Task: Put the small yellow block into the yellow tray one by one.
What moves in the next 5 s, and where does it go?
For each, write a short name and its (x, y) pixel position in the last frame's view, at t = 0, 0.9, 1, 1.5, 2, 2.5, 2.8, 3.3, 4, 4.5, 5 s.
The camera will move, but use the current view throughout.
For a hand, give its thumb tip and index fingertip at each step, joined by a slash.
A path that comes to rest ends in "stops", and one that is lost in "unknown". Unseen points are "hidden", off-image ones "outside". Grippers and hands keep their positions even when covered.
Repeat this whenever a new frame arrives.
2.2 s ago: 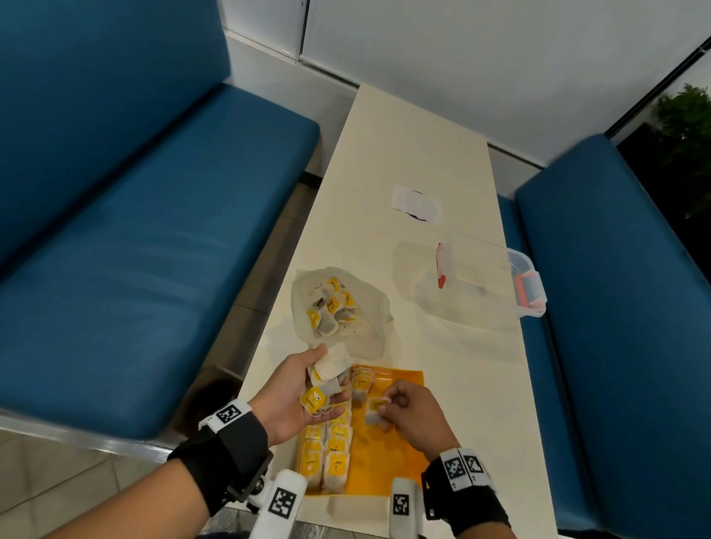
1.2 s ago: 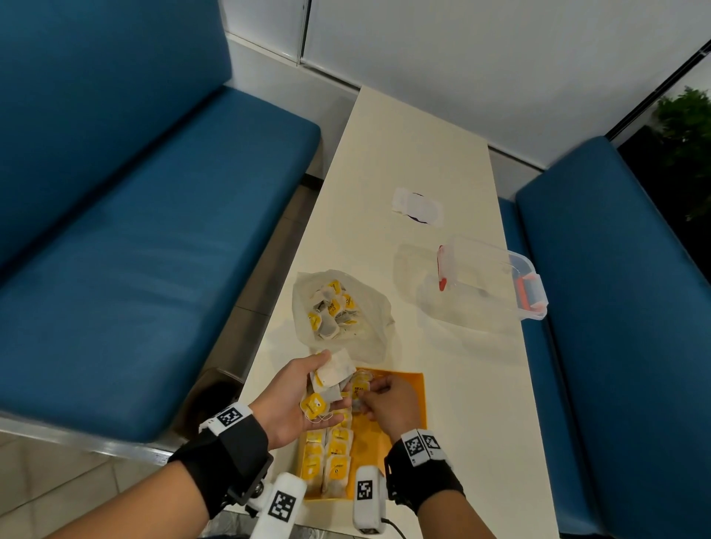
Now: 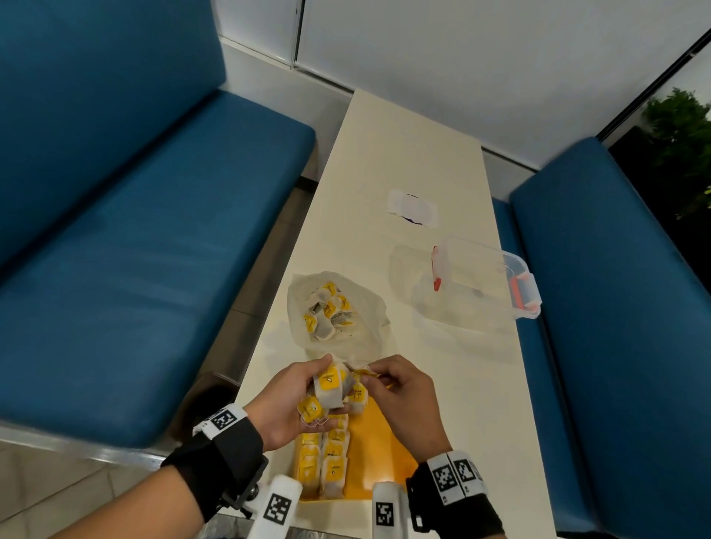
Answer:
bunch of yellow-tagged tea bags: (324, 392) (314, 392) (313, 392) (315, 394) (315, 392) (322, 398) (322, 394) (325, 378) (314, 376) stops
yellow-tagged tea bag: (353, 378) (367, 416) (363, 418) (356, 404) (357, 404) (357, 404) (357, 404) (357, 404) (357, 404) (357, 404) hidden
yellow-tagged tea bag: hidden hidden hidden hidden hidden (334, 389) (342, 387) (352, 382) (383, 407) (360, 421) (356, 411)
left hand: (330, 357)/(347, 378) (319, 361)/(335, 375) (319, 362)/(335, 377) (322, 362)/(337, 379) (318, 359)/(338, 378) (327, 361)/(349, 380) (326, 362)/(347, 381) (341, 378)/(350, 365) (326, 371)/(336, 361) (326, 376)/(334, 367) (326, 375)/(334, 372)
right hand: (363, 379)/(365, 375) (375, 411)/(374, 408) (372, 412)/(368, 409) (363, 404)/(361, 398) (371, 387)/(375, 386) (332, 396)/(333, 377) (341, 391)/(349, 385) (352, 385)/(354, 382) (391, 404)/(394, 402) (362, 418)/(364, 414) (359, 408)/(360, 403)

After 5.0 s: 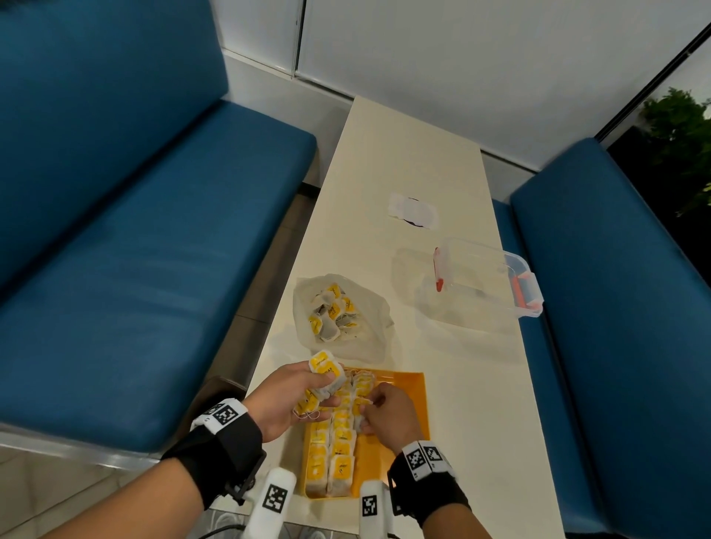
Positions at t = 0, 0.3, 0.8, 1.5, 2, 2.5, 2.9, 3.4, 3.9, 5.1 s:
bunch of yellow-tagged tea bags: (321, 379) (318, 387) (330, 381) (311, 410) (309, 410) (311, 402) (305, 398) (299, 394) (292, 390) (309, 404)
yellow-tagged tea bag: hidden (338, 378) (349, 386) (380, 412) (365, 431) (362, 420) (364, 419) (364, 419) (364, 419) hidden
yellow-tagged tea bag: hidden (326, 361) (335, 362) (324, 370) (324, 371) (325, 372) (352, 385) (377, 402) (367, 439) hidden
left hand: (333, 374)/(340, 372) (330, 368)/(341, 375) (344, 363)/(351, 378) (332, 368)/(336, 378) (332, 370)/(336, 379) (334, 377)/(338, 380) (352, 399)/(358, 401) (327, 370)/(325, 376) (320, 401)/(310, 383) (324, 352)/(344, 382)
right hand: (365, 407)/(366, 402) (362, 382)/(372, 378) (352, 394)/(355, 372) (388, 413)/(389, 409) (371, 435)/(373, 427) (370, 415)/(372, 408) (354, 385)/(358, 383) (385, 397)/(387, 397) (369, 434)/(371, 430) (323, 402)/(320, 378)

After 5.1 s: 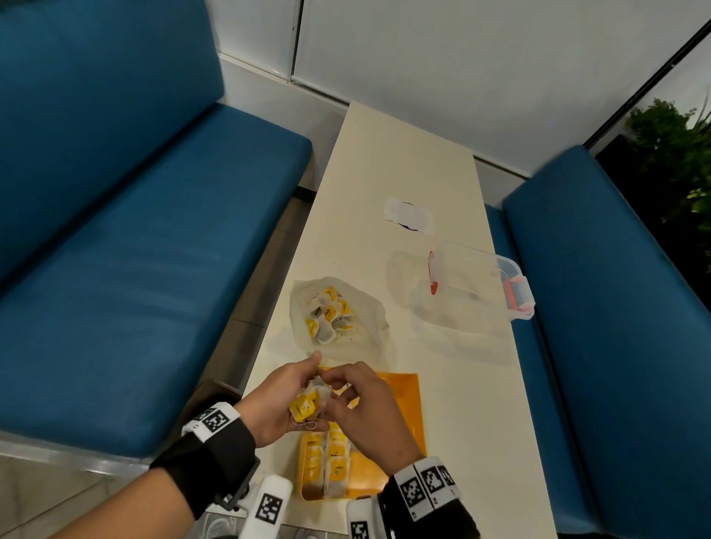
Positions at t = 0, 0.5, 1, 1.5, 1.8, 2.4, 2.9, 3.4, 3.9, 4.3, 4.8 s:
bunch of yellow-tagged tea bags: (306, 406) (305, 400) (328, 380) (317, 374) (292, 379) (293, 389) (286, 398) (314, 400) (321, 401) (311, 399) (316, 375)
yellow-tagged tea bag: (321, 392) (346, 386) (354, 391) (366, 389) (372, 439) (356, 442) stops
yellow-tagged tea bag: hidden hidden hidden hidden hidden hidden hidden hidden hidden (338, 385) (348, 374)
left hand: (321, 353)/(341, 384) (339, 385)/(339, 379) (352, 394)/(349, 390) (342, 385)/(339, 379) (320, 390)/(305, 390) (318, 405)/(303, 402) (309, 355)/(307, 386) (317, 336)/(345, 383) (330, 357)/(350, 382) (322, 388)/(343, 375) (344, 383)/(340, 384)
right hand: (320, 403)/(318, 379) (354, 395)/(359, 391) (355, 392)/(356, 386) (375, 390)/(380, 391) (382, 438)/(380, 433) (364, 441)/(365, 435) (367, 421)/(371, 414) (315, 405)/(301, 383) (332, 401)/(311, 377) (341, 387)/(336, 373) (350, 375)/(354, 376)

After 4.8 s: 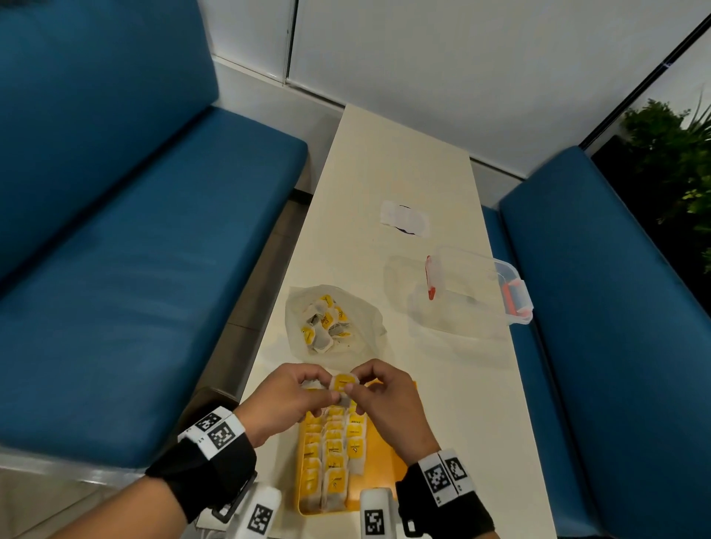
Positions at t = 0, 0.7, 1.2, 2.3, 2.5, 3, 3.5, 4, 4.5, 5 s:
bunch of yellow-tagged tea bags: (312, 386) (285, 408) (286, 415) (281, 416) (291, 421) (321, 408) (332, 392) hidden hidden hidden
yellow-tagged tea bag: (344, 386) (369, 450) (358, 472) (357, 464) stops
yellow-tagged tea bag: hidden hidden hidden hidden hidden hidden (338, 400) (349, 405) (358, 401) (357, 398)
left hand: (341, 394)/(337, 394) (320, 419)/(298, 417) (316, 430)/(297, 424) (301, 372)/(302, 400) (306, 351)/(328, 396) (333, 363)/(345, 397) (329, 380)/(332, 385) (317, 363)/(319, 366) (319, 379)/(340, 385) (355, 405)/(351, 407)
right hand: (347, 385)/(351, 386) (374, 447)/(379, 445) (365, 466)/(366, 461) (357, 426)/(361, 418) (307, 418)/(305, 393) (323, 409)/(331, 401) (339, 403)/(346, 393) (357, 405)/(364, 402) (364, 396)/(370, 398) (358, 400)/(361, 398)

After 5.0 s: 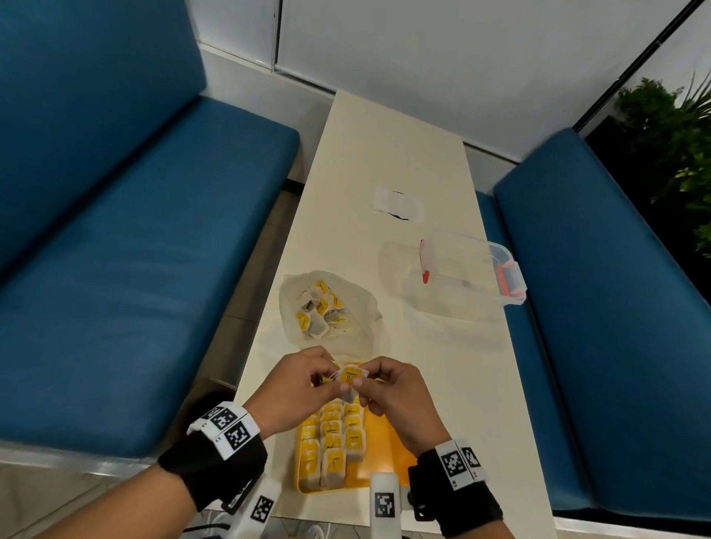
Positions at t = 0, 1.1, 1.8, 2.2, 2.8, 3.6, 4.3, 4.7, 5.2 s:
yellow-tagged tea bag: (351, 378) (355, 452) (354, 448) (354, 448) (354, 448) hidden hidden hidden hidden
yellow-tagged tea bag: hidden hidden (290, 384) (325, 394) (352, 389) (361, 437) (357, 460) stops
left hand: (350, 386)/(346, 388) (315, 408)/(298, 398) (288, 385)/(304, 368) (331, 396)/(332, 362) (330, 406)/(337, 366) (316, 403)/(311, 375) (311, 412)/(314, 379) (311, 414)/(315, 379) (319, 332)/(322, 327)
right hand: (354, 381)/(357, 380) (362, 449)/(364, 443) (362, 410)/(368, 405) (326, 394)/(331, 391) (355, 409)/(362, 402) (373, 429)/(375, 427) (368, 448)/(365, 447) (367, 449)/(365, 446) (365, 382)/(383, 382)

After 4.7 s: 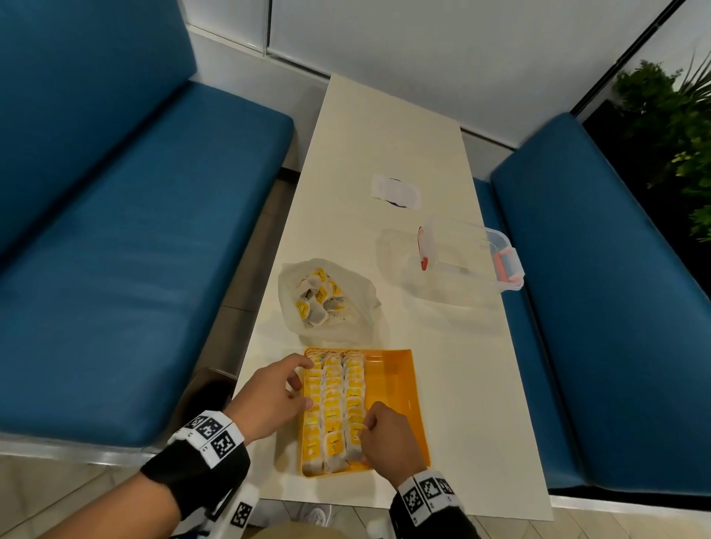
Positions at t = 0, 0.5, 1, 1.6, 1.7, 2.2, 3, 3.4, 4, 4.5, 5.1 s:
translucent plastic bag: (329, 301) (329, 301) (341, 278) (340, 294) (342, 293) (337, 293) (333, 296) (335, 294) (343, 291) (349, 293) (335, 293)
bunch of yellow-tagged tea bags: hidden hidden hidden hidden hidden hidden hidden hidden (348, 293) (332, 299) (326, 363)
left hand: (313, 401)/(316, 367) (319, 320)/(322, 314) (320, 302)/(320, 264) (321, 308)/(340, 290) (316, 309)/(333, 293) (318, 310)/(318, 305) (317, 305)/(322, 294) (332, 288)/(331, 284) (336, 294)/(358, 292) (340, 281)/(344, 270) (331, 338)/(343, 332)
right hand: (368, 434)/(366, 431) (366, 368)/(384, 368) (389, 289)/(385, 286) (369, 296)/(366, 299) (367, 295)/(365, 298) (366, 294)/(364, 297) (368, 301)/(363, 304) (373, 301)/(365, 301) (386, 292)/(381, 294) (383, 299)/(381, 302) (335, 352)/(324, 341)

